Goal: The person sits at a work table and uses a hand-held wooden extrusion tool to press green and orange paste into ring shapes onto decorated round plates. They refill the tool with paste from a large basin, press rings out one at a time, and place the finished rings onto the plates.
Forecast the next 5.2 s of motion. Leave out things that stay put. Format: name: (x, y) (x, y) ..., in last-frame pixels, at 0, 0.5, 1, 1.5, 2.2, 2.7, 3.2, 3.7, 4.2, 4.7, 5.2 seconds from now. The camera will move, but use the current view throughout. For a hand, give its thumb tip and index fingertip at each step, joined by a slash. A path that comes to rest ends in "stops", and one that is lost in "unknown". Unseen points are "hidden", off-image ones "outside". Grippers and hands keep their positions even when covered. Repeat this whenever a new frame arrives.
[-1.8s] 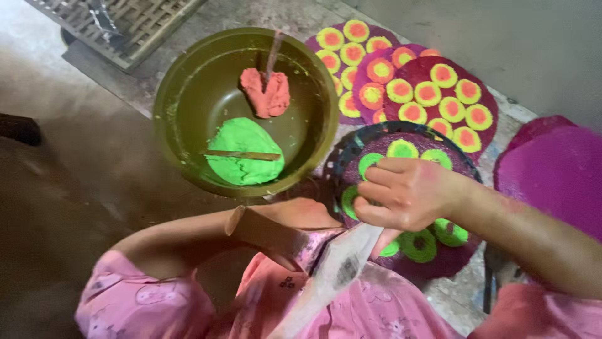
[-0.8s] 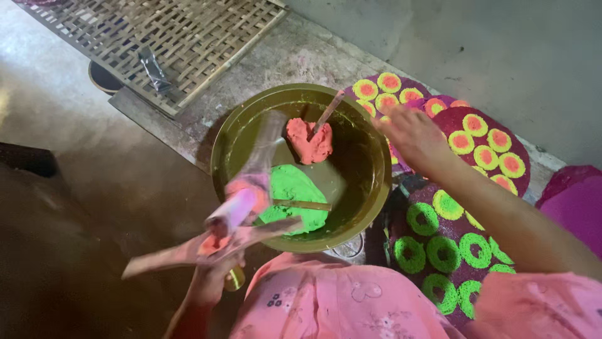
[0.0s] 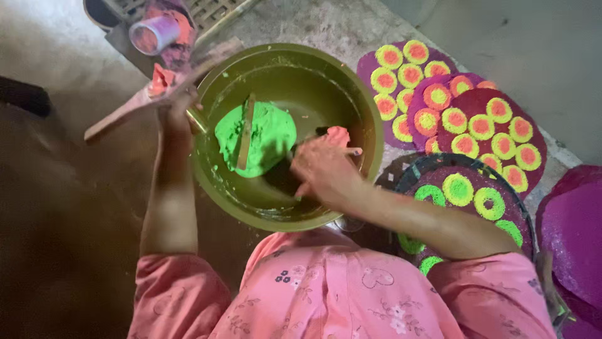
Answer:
wooden press with orange paste: (165, 68) (215, 177) (221, 179) (265, 153) (276, 121) (263, 110) (294, 154) (292, 146) (262, 109) (256, 108) (458, 252)
thin stick with orange paste: (346, 152) (320, 138) (337, 193) (348, 164) (280, 124) (296, 147) (315, 158) (309, 160) (292, 144) (331, 145) (348, 169)
left hand: (191, 86)/(196, 81) (240, 189)/(230, 179) (247, 185)/(237, 168) (275, 166)/(250, 126) (282, 136)/(265, 103) (273, 129)/(257, 104) (298, 165)/(300, 136) (299, 168)/(299, 141) (269, 125)/(257, 98) (271, 136)/(266, 116) (442, 278)/(457, 235)
right hand: (303, 195)/(302, 164) (354, 142)/(347, 135) (362, 191)/(349, 185) (386, 164)/(371, 165) (326, 167)/(305, 128) (321, 171)/(310, 143) (328, 178)/(320, 163) (330, 173)/(323, 159) (317, 170)/(304, 145) (327, 158)/(329, 154) outside/(574, 181)

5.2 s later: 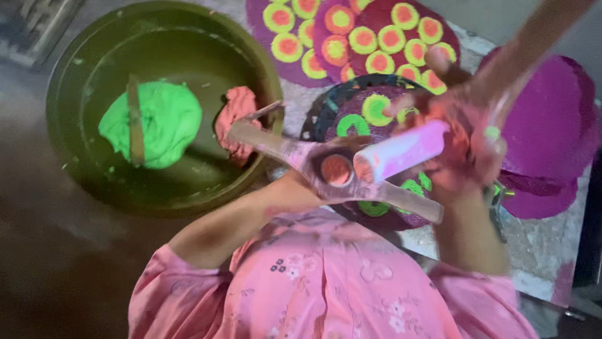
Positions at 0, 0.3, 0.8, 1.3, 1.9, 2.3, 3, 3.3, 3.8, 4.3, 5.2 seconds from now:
wooden press with orange paste: (367, 165) (373, 219) (407, 168) (380, 159) (377, 144) (391, 120) (395, 134) (417, 153) (412, 160) (413, 198) (446, 203)
left hand: (361, 195)/(368, 149) (370, 220)/(364, 198) (410, 188)/(406, 173) (308, 88)/(328, 104) (302, 73)/(333, 75) (330, 49)/(355, 56) (349, 60)/(368, 70) (377, 82)/(393, 92) (383, 83)/(396, 96) (373, 128)/(384, 143) (418, 127)/(427, 144)
right hand: (488, 120)/(452, 52) (415, 253)/(416, 239) (453, 206)/(411, 193) (417, 178)/(407, 213) (405, 163)/(389, 188) (422, 135)/(409, 166) (426, 157)/(400, 173) (442, 178)/(430, 202) (434, 182)/(410, 195) (443, 219)/(428, 247) (471, 224)/(454, 244)

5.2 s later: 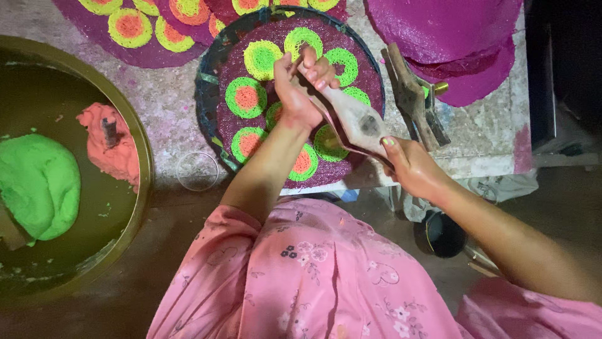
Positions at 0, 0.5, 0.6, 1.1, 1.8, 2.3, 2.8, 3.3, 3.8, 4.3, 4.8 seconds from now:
wooden press with orange paste: (356, 124) (345, 75) (339, 66) (329, 65) (379, 86) (364, 35) (355, 33) (124, 194) outside outside outside
thin stick with orange paste: (110, 132) (110, 132) (110, 132) (110, 132) (110, 132) (110, 132) (110, 132) (110, 132) (110, 132) (110, 132) (57, 127)
left hand: (290, 51)/(307, 67) outside/(289, 0) outside outside outside/(334, 20) outside outside unknown
right hand: (387, 137)/(385, 161) (383, 91)/(380, 120) (371, 81)/(374, 100) (361, 78)/(362, 97) (407, 101)/(403, 117) (394, 55)/(394, 68) (377, 47)/(375, 53) (295, 195)/(289, 81) (165, 308)/(158, 292) outside (93, 124)/(93, 117)

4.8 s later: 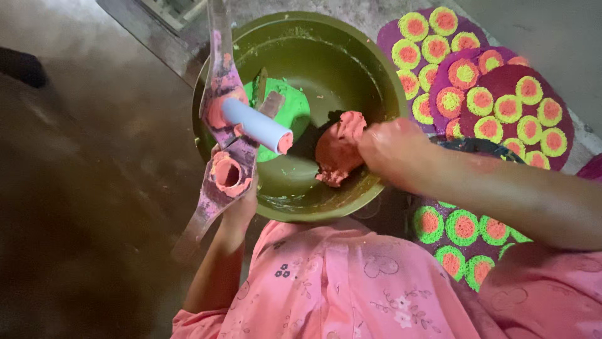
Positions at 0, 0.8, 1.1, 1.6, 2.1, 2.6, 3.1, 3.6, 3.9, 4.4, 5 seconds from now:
wooden press with orange paste: (230, 151) (232, 138) (299, 152) (308, 141) (277, 105) (295, 100) (327, 151) (327, 148) (288, 114) (235, 81) (566, 312)
thin stick with orange paste: (359, 139) (368, 195) (362, 149) (334, 153) (324, 145) (336, 148) (354, 162) (355, 146) (356, 135) (338, 166) (390, 180)
left hand: (250, 173)/(250, 159) (260, 158)/(236, 135) (309, 168)/(297, 126) (315, 153)/(312, 129) (287, 121)/(276, 99) (304, 106)/(285, 72) (335, 165)/(337, 122) (339, 165)/(344, 124) (302, 130)/(284, 99) (238, 97)/(233, 87) (488, 305)/(511, 278)
right hand: (380, 155)/(382, 151) (404, 195)/(385, 190) (397, 160)/(383, 148) (367, 174)/(356, 159) (360, 180)/(338, 130) (352, 172)/(343, 140) (369, 177)/(367, 163) (358, 183)/(362, 161) (394, 177)/(387, 135) (362, 179)/(355, 156) outside

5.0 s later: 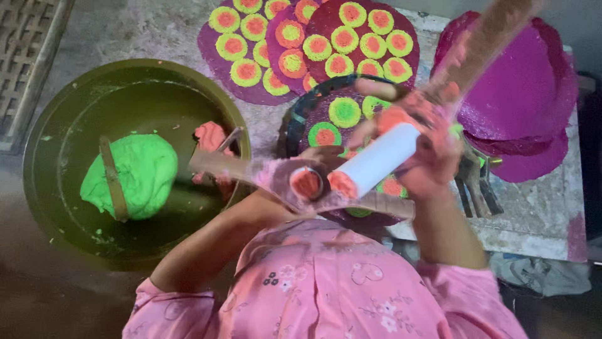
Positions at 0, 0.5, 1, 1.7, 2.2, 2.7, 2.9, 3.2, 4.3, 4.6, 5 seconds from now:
wooden press with orange paste: (339, 174) (382, 225) (425, 147) (404, 88) (436, 97) (521, 172) stops
wooden press with green paste: (473, 174) (473, 174) (473, 174) (473, 174) (473, 174) (473, 174) (473, 174) (465, 151) (473, 168) stops
maroon mat with green rings: (362, 146) (362, 146) (362, 146) (362, 146) (362, 146) (362, 146) (362, 146) (362, 146) (377, 148) (366, 61) (248, 10)
left hand: (328, 204)/(339, 170) (377, 242)/(383, 212) (354, 63)/(417, 45) (370, 9)/(377, 14) outside (285, 157)/(282, 142) (288, 159)/(282, 148) (297, 157)/(289, 153) (318, 129)/(320, 121) (278, 26)/(286, 20) outside
right hand: (446, 135)/(377, 96) (404, 247)/(417, 208) (468, 160)/(421, 184) (424, 112)/(423, 143) (462, 122)/(421, 119) (505, 195)/(538, 199) (503, 196)/(533, 198) (459, 161)/(469, 150) (445, 114)/(446, 111) (461, 5)/(465, 7) outside

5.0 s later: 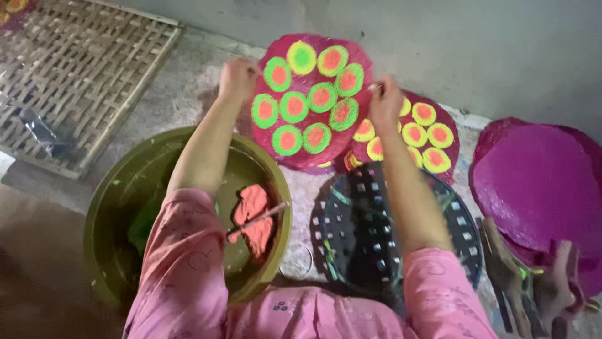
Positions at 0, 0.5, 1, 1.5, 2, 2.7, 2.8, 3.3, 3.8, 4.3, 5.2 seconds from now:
wooden press with green paste: (508, 278) (508, 278) (508, 278) (508, 278) (508, 278) (508, 278) (508, 278) (499, 267) (554, 267) (396, 276) (107, 295)
maroon mat with green rings: (309, 99) (270, 118) stops
plain magenta round mat: (536, 186) (536, 186) (536, 186) (536, 186) (536, 186) (432, 220) (416, 226) (407, 230) stops
white plastic ring: (295, 261) (295, 261) (295, 261) (295, 261) (305, 266) (338, 255) (339, 252) (379, 259) (368, 243) stops
left hand: (265, 62)/(273, 60) (216, 79)/(223, 66) (290, 194)/(301, 175) (297, 292)/(299, 275) (302, 281)/(301, 278) (329, 269)/(328, 268) (330, 265)/(329, 265) (366, 276)/(366, 268) (342, 219)/(335, 217) (380, 278)/(386, 259) (109, 307)/(125, 268)
right hand: (371, 73)/(374, 70) (336, 100)/(333, 95) (480, 240)/(480, 223) (526, 322)/(552, 316) (523, 233)/(532, 216) (419, 255)/(410, 247) (394, 266)/(388, 253) (495, 303)/(533, 286) (534, 297)/(542, 288) (440, 299)/(435, 279) (266, 284)/(252, 270)

